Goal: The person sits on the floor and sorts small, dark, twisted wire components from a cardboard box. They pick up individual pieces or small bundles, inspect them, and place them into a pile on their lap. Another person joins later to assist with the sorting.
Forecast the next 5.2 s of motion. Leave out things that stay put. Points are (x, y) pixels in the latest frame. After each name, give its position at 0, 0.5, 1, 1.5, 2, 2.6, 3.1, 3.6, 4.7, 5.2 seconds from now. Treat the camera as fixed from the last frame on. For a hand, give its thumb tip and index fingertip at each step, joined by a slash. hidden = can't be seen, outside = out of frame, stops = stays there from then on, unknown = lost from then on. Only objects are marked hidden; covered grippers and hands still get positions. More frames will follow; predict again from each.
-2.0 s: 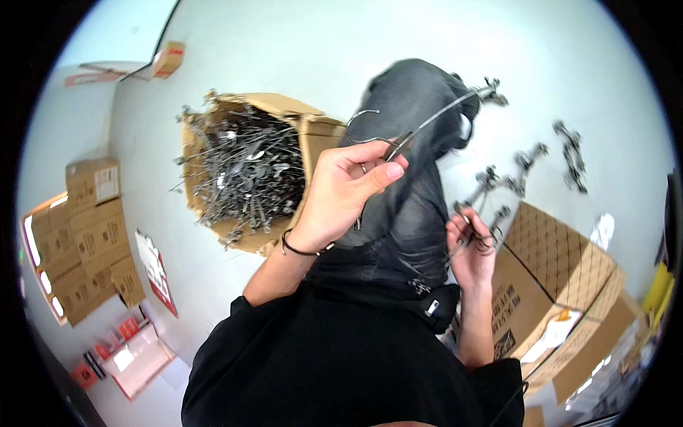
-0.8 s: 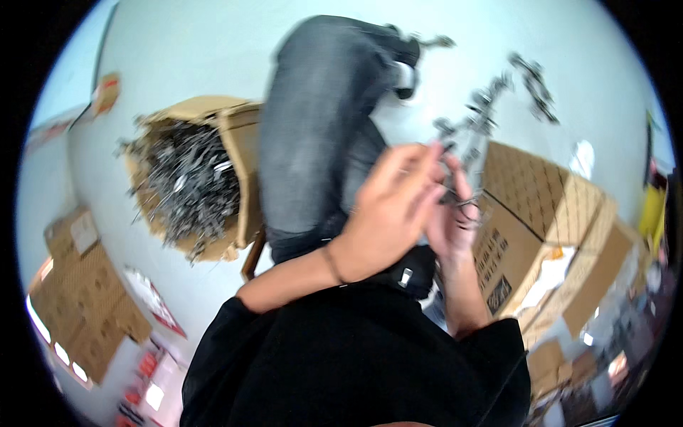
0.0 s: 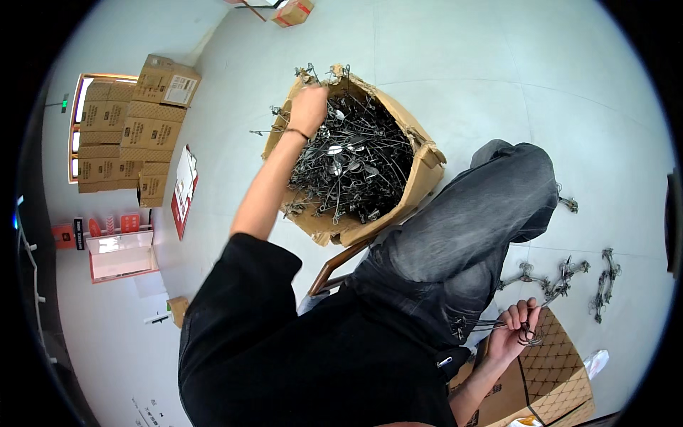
bundle of dark wire components: (519, 326) (514, 325) (517, 318) (510, 319) (512, 320) (512, 322) (511, 323) (507, 318) stops
twisted wire component with oval plate: (314, 90) (327, 81) (286, 95) (238, 51) (513, 276) hidden hidden hidden hidden hidden
tangled cluster of wire components: hidden hidden hidden hidden hidden (310, 123) (315, 119) (307, 115) (305, 113) (341, 96)
left hand: (323, 99)/(323, 98) (325, 85)/(319, 87) (284, 98)/(283, 102) (237, 54)/(238, 54) (505, 283)/(509, 280) (316, 137)/(310, 141) (322, 130)/(313, 132) (305, 125)/(298, 129) (308, 120)/(300, 125) (351, 103)/(345, 100)
right hand: (541, 310)/(533, 304) (530, 308)/(524, 302) (532, 302)/(526, 295) (525, 305)/(519, 296) (533, 309)/(526, 281) (530, 307)/(523, 308) (527, 308)/(522, 301) (523, 304)/(518, 296) stops

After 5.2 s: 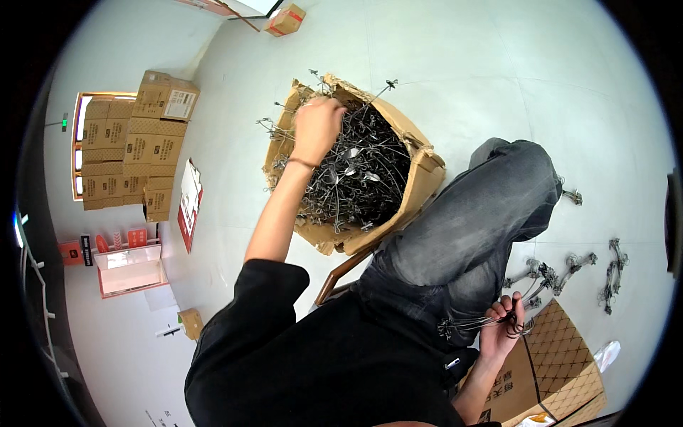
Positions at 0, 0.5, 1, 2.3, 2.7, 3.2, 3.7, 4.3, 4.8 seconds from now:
tangled cluster of wire components: (333, 107) (299, 108) (293, 113) (293, 115) (325, 101) (314, 107) (308, 97) (299, 101) (302, 105)
left hand: (344, 113)/(337, 110) (295, 104)/(305, 109) (290, 107)/(299, 111) (279, 110)/(269, 100) (338, 126)/(334, 125) (326, 125)/(322, 128) (317, 114)/(319, 115) (312, 118)/(313, 117) (311, 129)/(314, 123)

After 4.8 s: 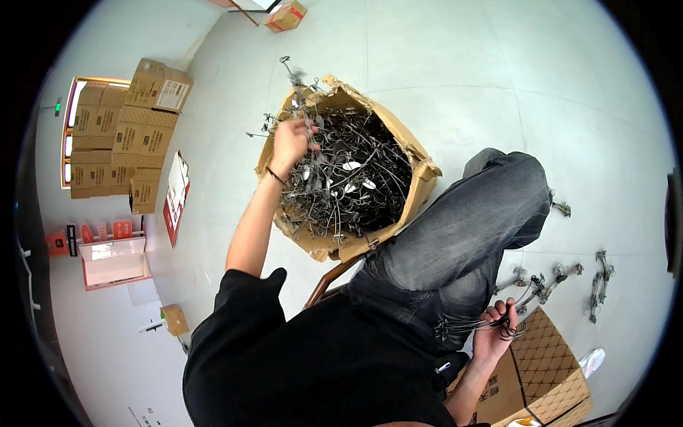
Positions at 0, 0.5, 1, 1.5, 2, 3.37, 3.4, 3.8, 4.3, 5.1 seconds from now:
bundle of dark wire components: (502, 322) (503, 325) (500, 324) (502, 326) (501, 334) (516, 303) (517, 302) (518, 305) stops
tangled cluster of wire components: (302, 107) (288, 126) hidden hidden hidden hidden hidden hidden hidden hidden
twisted wire component with oval plate: hidden hidden (358, 132) (337, 123) (518, 319) hidden hidden hidden hidden hidden
long wire component with end clips: hidden hidden hidden hidden hidden (243, 196) (243, 196) (243, 196) (281, 144) (260, 160)
left hand: (310, 132)/(313, 126) (293, 137)/(296, 131) (351, 136)/(357, 133) (329, 130)/(334, 123) (508, 326)/(514, 335) (310, 202)/(321, 208) (308, 199)/(319, 207) (267, 196)/(278, 202) (285, 133)/(279, 126) (279, 141)/(273, 139)
right hand: (515, 309)/(511, 302) (516, 312)/(512, 306) (515, 310)/(511, 305) (516, 317)/(511, 308) (519, 324)/(506, 311) (532, 289)/(528, 286) (532, 290)/(528, 287) (534, 294)/(530, 289) stops

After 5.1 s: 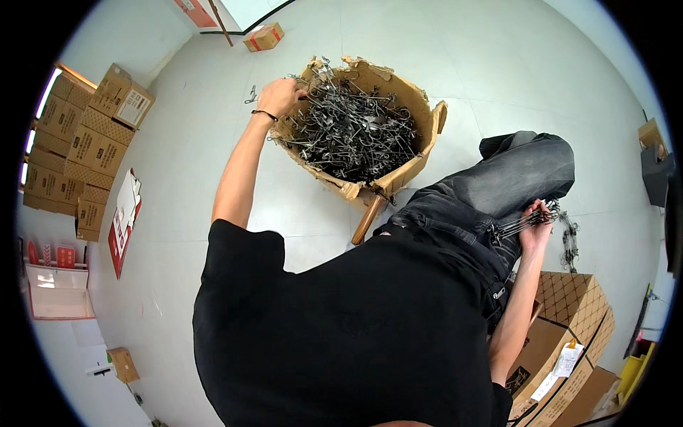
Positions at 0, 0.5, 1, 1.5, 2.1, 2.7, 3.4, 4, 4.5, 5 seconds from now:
long wire component with end clips: (299, 94) (298, 113) (293, 102) (293, 111) (285, 121) (339, 115) (339, 115) hidden hidden hidden
left hand: (305, 94)/(296, 94) (305, 112)/(295, 116) (295, 103)/(282, 107) (294, 113)/(284, 116) (280, 122)/(275, 124) (407, 151)/(402, 148) (410, 126)/(406, 126) (328, 160)/(321, 152) (344, 138)/(327, 117) (343, 127)/(335, 138)

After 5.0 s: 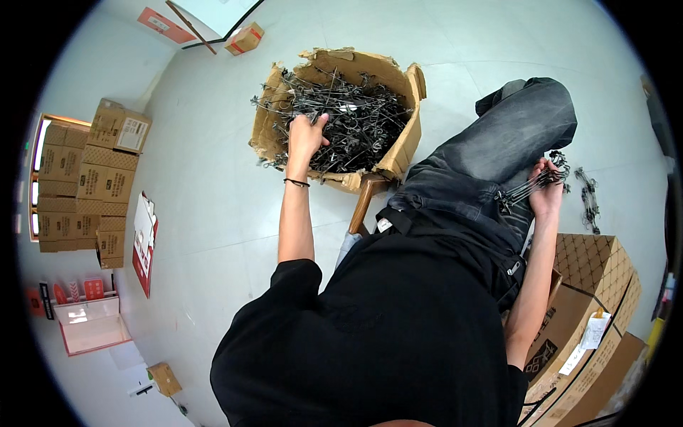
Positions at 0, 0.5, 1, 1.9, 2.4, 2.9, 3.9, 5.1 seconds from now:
left hand: (325, 113)/(320, 126) (310, 97)/(314, 113) (301, 94)/(308, 114) (288, 157)/(278, 155) (329, 122)/(329, 114) (332, 112)/(329, 109) (286, 131)/(293, 120) (304, 151)/(296, 137)

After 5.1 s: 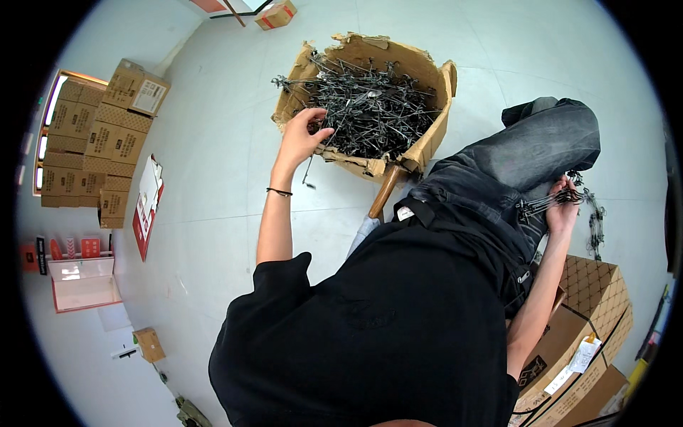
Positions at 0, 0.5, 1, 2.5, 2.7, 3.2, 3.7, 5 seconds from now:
thin wire component with hooked end: (317, 133) (323, 129) (322, 136) (312, 136) (301, 124) (284, 125) (317, 136) hidden
left hand: (331, 129)/(325, 114) (327, 109)/(327, 107) (329, 136)/(327, 124) (319, 137)/(315, 132) (303, 123)/(302, 117) (278, 114)/(277, 115) (319, 137)/(315, 136) (324, 122)/(311, 109)

